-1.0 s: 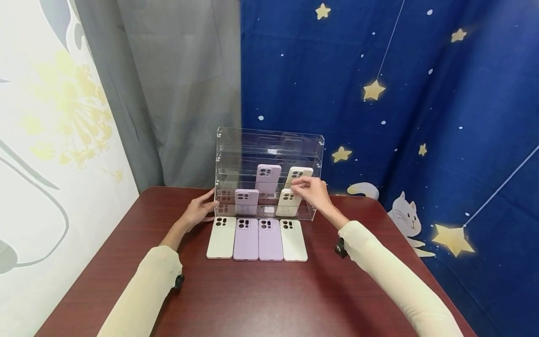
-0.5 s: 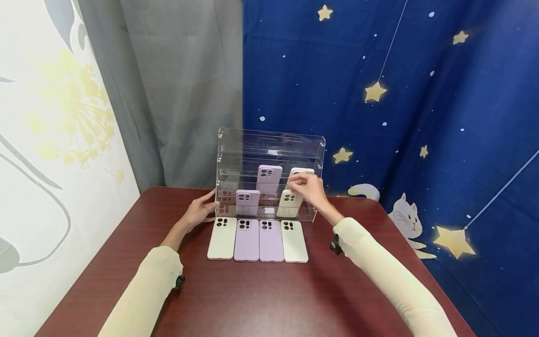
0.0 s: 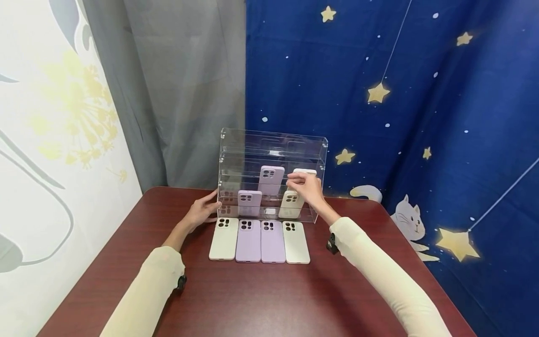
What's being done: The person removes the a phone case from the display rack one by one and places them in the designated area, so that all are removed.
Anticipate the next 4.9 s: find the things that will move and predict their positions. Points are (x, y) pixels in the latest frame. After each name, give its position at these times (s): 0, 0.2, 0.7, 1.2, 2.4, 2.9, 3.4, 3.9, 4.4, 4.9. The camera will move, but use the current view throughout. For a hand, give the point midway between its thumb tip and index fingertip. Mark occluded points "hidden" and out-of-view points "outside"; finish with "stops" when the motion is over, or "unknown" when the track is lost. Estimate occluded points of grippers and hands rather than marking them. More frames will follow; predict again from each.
purple phone case: (270, 181) (270, 181) (270, 181) (270, 180) (271, 177) (271, 173) (271, 171) (268, 171) (261, 175) (260, 176)
right hand: (282, 180) (281, 179) (278, 176) (276, 174) (278, 170) (279, 167) (279, 165) (276, 165) (270, 168) (269, 168)

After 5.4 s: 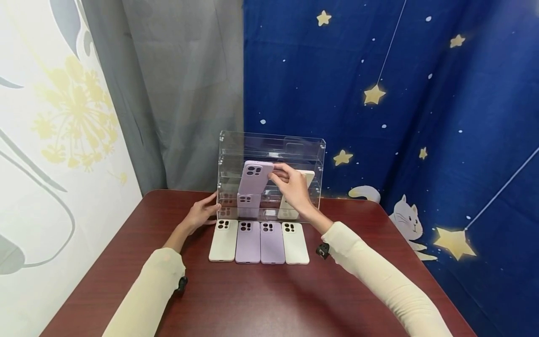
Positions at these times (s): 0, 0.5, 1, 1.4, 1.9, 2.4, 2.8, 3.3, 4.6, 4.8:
purple phone case: (254, 179) (250, 187) (243, 205) (233, 224) (227, 246) (225, 257) (220, 272) (216, 286) (213, 294) (213, 294)
right hand: (265, 171) (260, 178) (252, 194) (242, 210) (235, 229) (233, 237) (228, 248) (225, 261) (229, 263) (232, 256)

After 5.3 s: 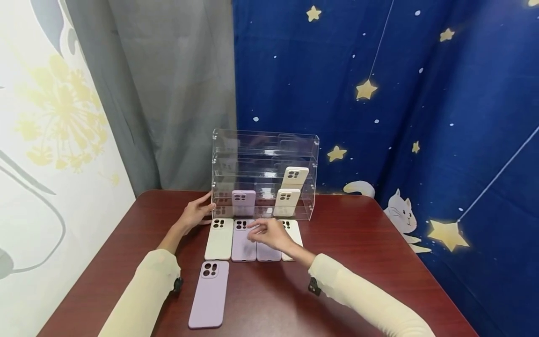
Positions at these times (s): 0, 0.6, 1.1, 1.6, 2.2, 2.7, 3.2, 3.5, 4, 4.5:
right hand: (242, 233) (260, 210) (272, 195) (280, 187) (291, 182) (298, 181) (302, 178) (302, 174) (301, 173) (302, 169)

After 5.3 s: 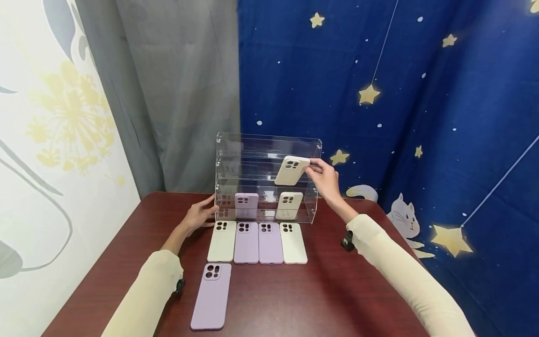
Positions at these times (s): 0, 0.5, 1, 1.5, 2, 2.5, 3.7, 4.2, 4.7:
cream phone case: (291, 171) (282, 175) (277, 181) (270, 196) (267, 213) (261, 227) (248, 264) (245, 276) (244, 287)
right hand: (301, 164) (292, 167) (288, 172) (281, 186) (276, 196) (270, 209) (257, 240) (254, 252) (251, 262)

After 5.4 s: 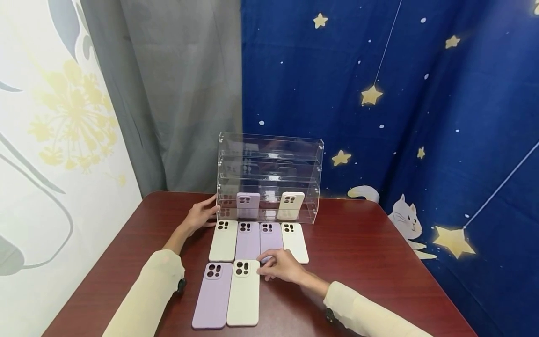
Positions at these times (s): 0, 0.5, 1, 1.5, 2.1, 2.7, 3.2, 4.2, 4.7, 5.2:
purple phone case: (248, 205) (248, 205) (248, 205) (248, 205) (248, 205) (248, 205) (248, 205) (252, 200) (255, 191) (256, 191)
right hand: (251, 269) (252, 271) (254, 255) (258, 227) (261, 212) (257, 197) (252, 195) (257, 190) (263, 181) (266, 179)

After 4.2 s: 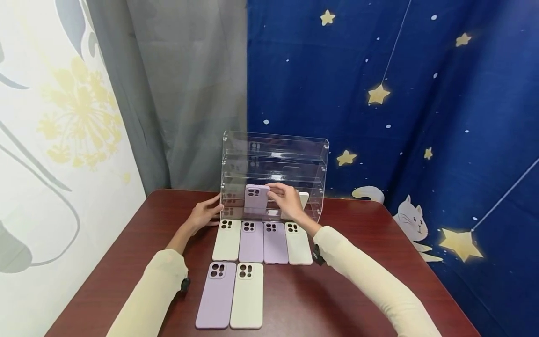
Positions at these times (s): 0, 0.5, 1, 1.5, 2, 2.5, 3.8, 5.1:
purple phone case: (256, 199) (259, 191) (260, 191) (267, 204) (271, 217) (275, 226) (279, 251) (277, 288)
right hand: (261, 190) (267, 181) (270, 179) (277, 190) (282, 201) (284, 210) (287, 231) (282, 262)

